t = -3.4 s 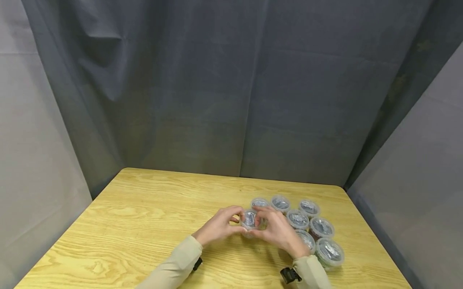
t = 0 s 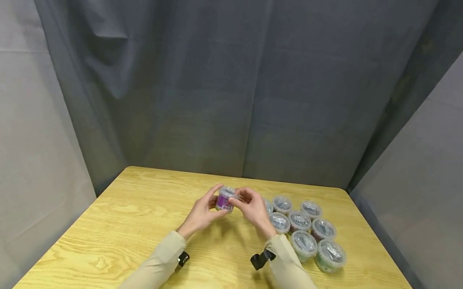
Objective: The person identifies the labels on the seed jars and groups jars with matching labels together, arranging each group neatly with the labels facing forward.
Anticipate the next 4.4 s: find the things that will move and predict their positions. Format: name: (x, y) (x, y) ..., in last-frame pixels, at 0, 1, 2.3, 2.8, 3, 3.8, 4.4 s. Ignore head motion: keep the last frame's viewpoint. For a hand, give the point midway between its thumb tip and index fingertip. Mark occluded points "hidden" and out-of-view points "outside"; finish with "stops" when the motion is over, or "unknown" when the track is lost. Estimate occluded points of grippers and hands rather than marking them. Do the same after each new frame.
seed jar with purple label: (226, 199) (215, 199) (193, 198) (186, 194) (186, 192) (181, 190) (181, 190)
left hand: (233, 195) (221, 192) (198, 200) (192, 195) (190, 193) (187, 191) (186, 191)
right hand: (239, 195) (227, 195) (203, 198) (199, 194) stops

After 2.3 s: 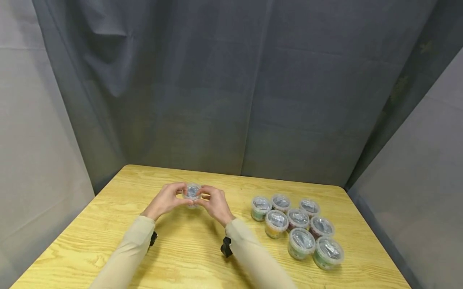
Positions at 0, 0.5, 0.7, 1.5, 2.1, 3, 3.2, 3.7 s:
seed jar with purple label: (192, 196) (185, 192) (185, 191) (180, 188) stops
left hand: (197, 198) (191, 193) (189, 191) (186, 189) (185, 189) (209, 181) (216, 183) (232, 191)
right hand: (202, 197) (197, 192) (196, 190) (196, 189) (197, 191) (220, 191) (227, 190) (249, 192)

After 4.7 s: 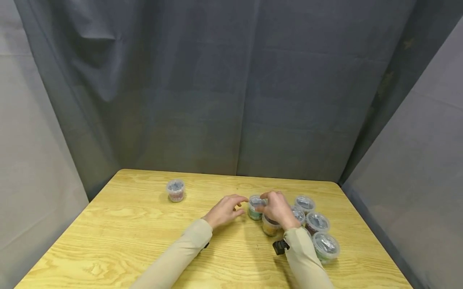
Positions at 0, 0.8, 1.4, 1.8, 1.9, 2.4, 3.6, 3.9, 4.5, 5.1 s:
seed jar with teal label: (256, 207) (256, 206) (248, 197) (242, 197) (241, 197) (239, 194) (237, 188) stops
left hand: (254, 204) (258, 207) (252, 199) (247, 197) (246, 196) (245, 192) (240, 190) (241, 192) stops
right hand: (264, 201) (261, 208) (255, 201) (253, 200) (253, 200) (251, 197) (251, 190) stops

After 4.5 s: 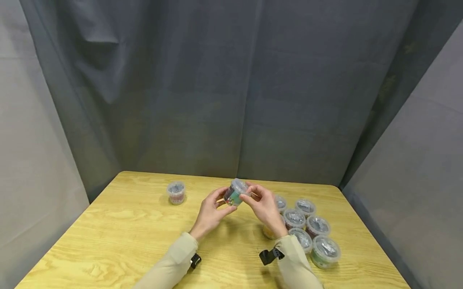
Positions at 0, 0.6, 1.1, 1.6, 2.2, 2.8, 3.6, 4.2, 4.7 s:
seed jar with teal label: (236, 193) (235, 193) (235, 194) (236, 195) (233, 196) (232, 196) (229, 198) (223, 202) (213, 203)
left hand: (240, 196) (238, 195) (239, 197) (239, 197) (238, 199) (240, 200) (235, 197) (229, 195) (217, 203)
right hand: (250, 194) (250, 194) (250, 194) (250, 195) (247, 197) (245, 197) (244, 198) (235, 203) (224, 204)

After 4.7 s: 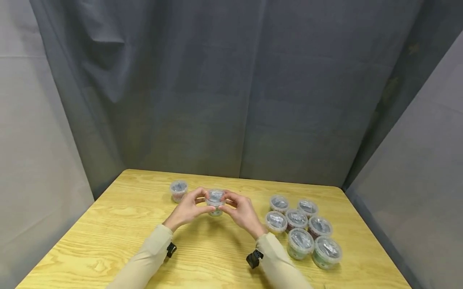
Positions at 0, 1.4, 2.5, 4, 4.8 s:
seed jar with teal label: (216, 202) (175, 207) stops
left hand: (219, 202) (179, 207) (175, 210) (214, 197) (247, 210)
right hand: (227, 203) (190, 205) (188, 208) (234, 202) (270, 206)

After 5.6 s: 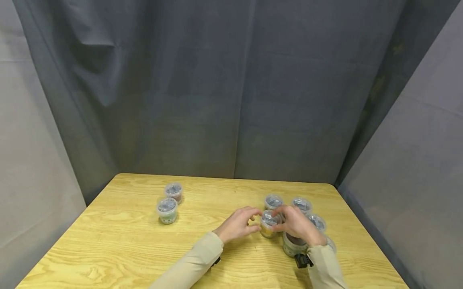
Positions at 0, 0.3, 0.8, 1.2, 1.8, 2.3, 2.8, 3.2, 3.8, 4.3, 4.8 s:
seed jar with orange label: (271, 224) (270, 224) (270, 223) (265, 220) (251, 207) (246, 198) (244, 196) (242, 196) (234, 197) (222, 201) (206, 210)
left hand: (268, 220) (271, 224) (271, 224) (266, 220) (254, 205) (249, 195) (246, 198) (245, 198) (237, 200) (227, 193) (213, 201)
right hand: (276, 221) (277, 224) (280, 226) (274, 222) (263, 209) (260, 199) (259, 195) (259, 195) (250, 195) (237, 199) (220, 204)

